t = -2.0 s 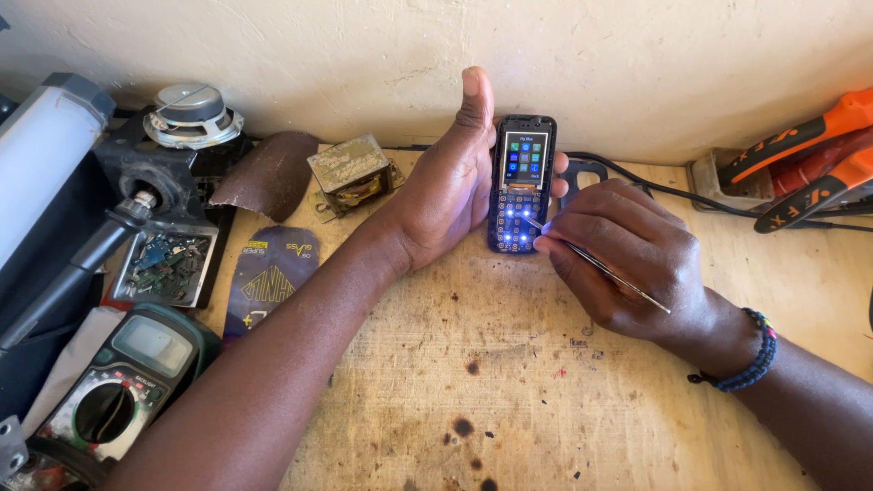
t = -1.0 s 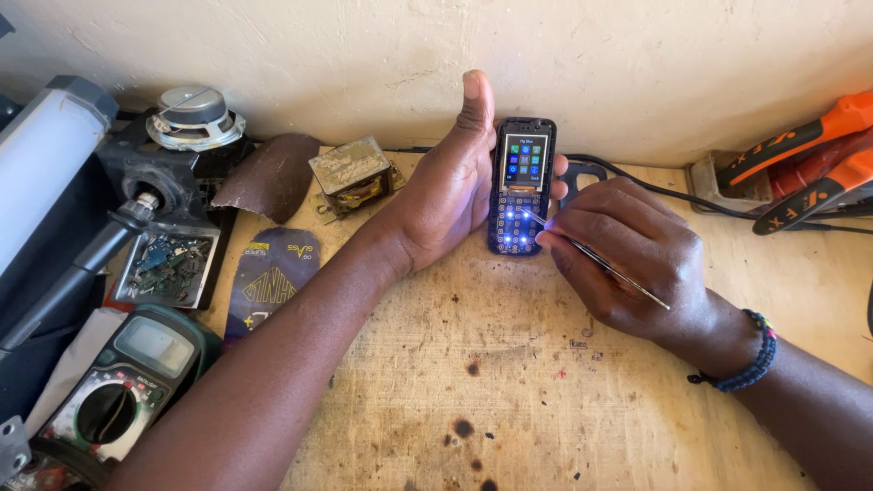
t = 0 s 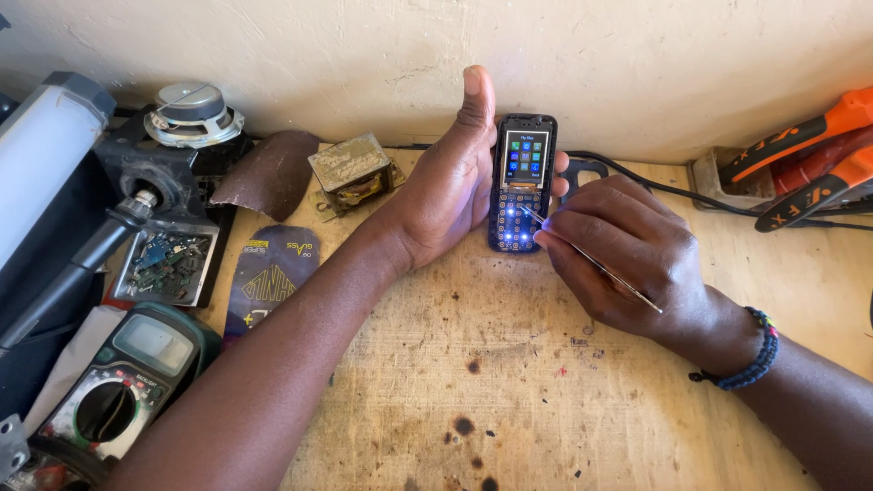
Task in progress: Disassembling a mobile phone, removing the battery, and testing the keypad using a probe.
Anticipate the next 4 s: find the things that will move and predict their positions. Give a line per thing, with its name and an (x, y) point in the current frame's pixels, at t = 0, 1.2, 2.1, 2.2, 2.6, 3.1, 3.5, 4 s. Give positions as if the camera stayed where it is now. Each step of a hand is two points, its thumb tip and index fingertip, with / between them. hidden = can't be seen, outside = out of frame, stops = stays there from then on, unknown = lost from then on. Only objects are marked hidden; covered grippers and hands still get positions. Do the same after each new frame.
thin metal tweezers: (592, 259) (599, 261) (609, 255) stops
left hand: (464, 74)/(564, 158) (463, 73)/(559, 150) (466, 75)/(556, 143) (464, 77)/(559, 146) (468, 75)/(557, 142) (465, 76)/(557, 143) (467, 76)/(556, 144) (465, 76)/(560, 152)
right hand: (541, 232)/(554, 234) (546, 230)/(560, 235) (561, 223)/(569, 220) stops

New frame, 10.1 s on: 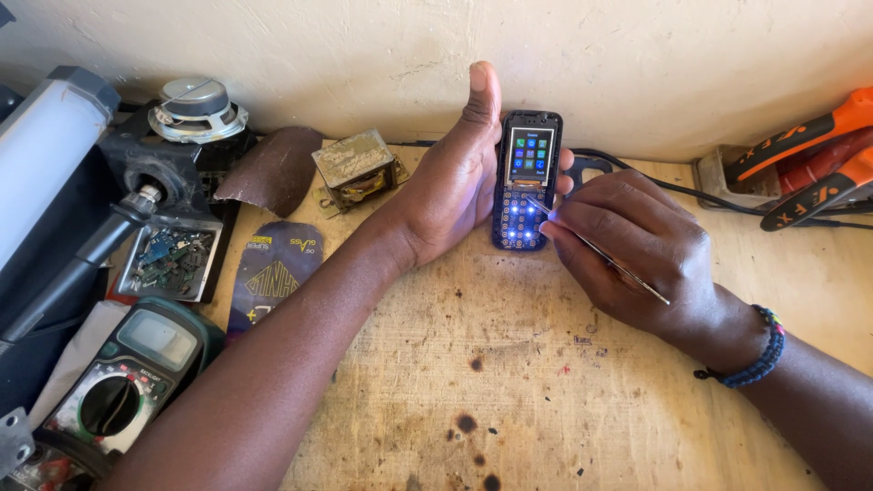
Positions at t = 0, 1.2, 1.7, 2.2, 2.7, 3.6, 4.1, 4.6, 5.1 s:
thin metal tweezers: (599, 251) (598, 251) (607, 267) (607, 260) (607, 257) (606, 256) (606, 256) (606, 256) (592, 258)
left hand: (471, 69)/(561, 142) (470, 67)/(559, 140) (468, 69)/(570, 158) (471, 70)/(570, 157) (471, 68)/(569, 157) (471, 70)/(570, 155) stops
right hand: (546, 225)/(556, 224) (546, 224)/(556, 222) (555, 237)/(566, 240) (554, 232)/(566, 233) (556, 227)/(567, 230) (556, 226)/(567, 232) (557, 226)/(568, 232) (555, 226)/(566, 232) (538, 235)/(552, 232)

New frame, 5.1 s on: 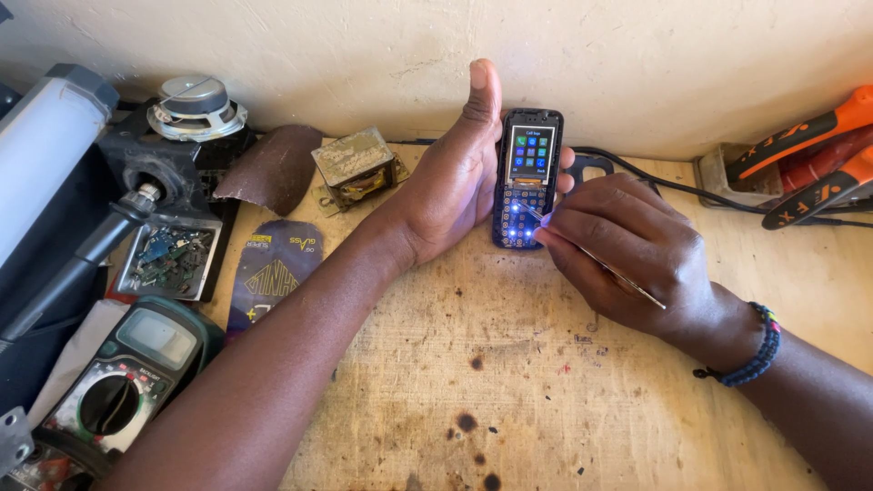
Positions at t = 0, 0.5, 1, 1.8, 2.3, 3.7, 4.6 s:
thin metal tweezers: (593, 256) (592, 255) (592, 255) (590, 255) (606, 270) (600, 293) (613, 265)
right hand: (539, 233)/(553, 231) (538, 232)/(551, 230) (536, 233)/(547, 227) (536, 233)/(547, 227) (548, 239)/(565, 237) (537, 269)/(549, 259) (556, 246)/(565, 236)

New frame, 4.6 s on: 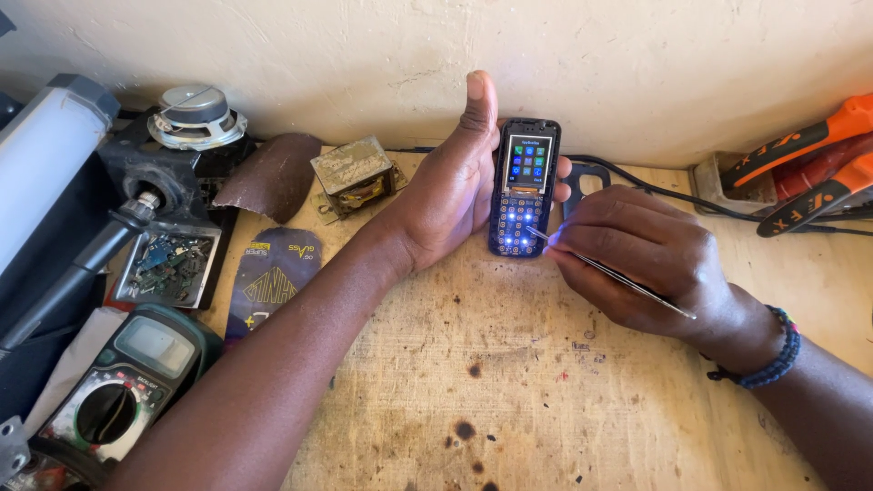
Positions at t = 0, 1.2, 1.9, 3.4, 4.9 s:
thin metal tweezers: (610, 273) (579, 275) (576, 274) (626, 256) (615, 265)
right hand: (553, 254)/(562, 244) (523, 257)/(534, 252) (525, 260)/(532, 250) (562, 226)/(574, 219) (556, 238)/(567, 238)

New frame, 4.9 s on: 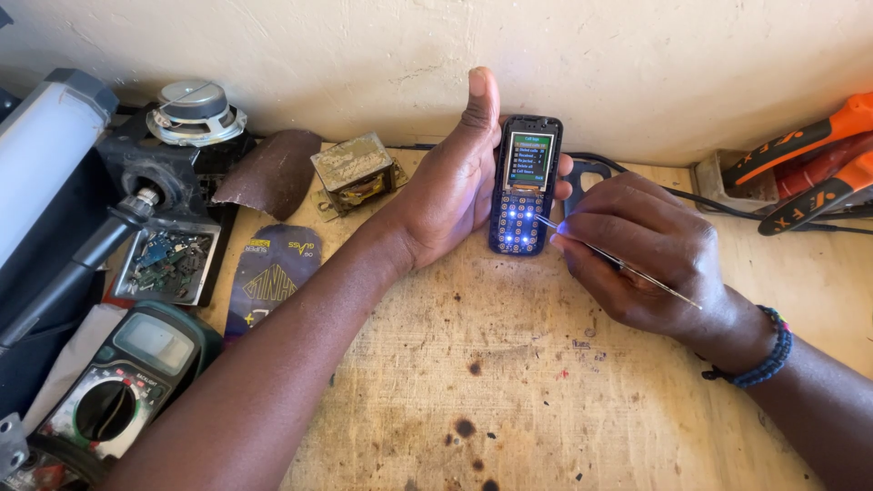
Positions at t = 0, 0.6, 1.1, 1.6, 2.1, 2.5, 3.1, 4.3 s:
thin metal tweezers: (617, 262) (616, 262) (595, 274) (589, 273) (580, 273) (611, 267) (597, 273) (578, 269)
right hand: (557, 235)/(568, 235) (557, 237)/(568, 237) (531, 263)/(550, 249) (537, 255)/(550, 248) (534, 257)/(540, 247) (556, 237)/(569, 236) (549, 249)/(558, 250) (530, 252)/(543, 247)

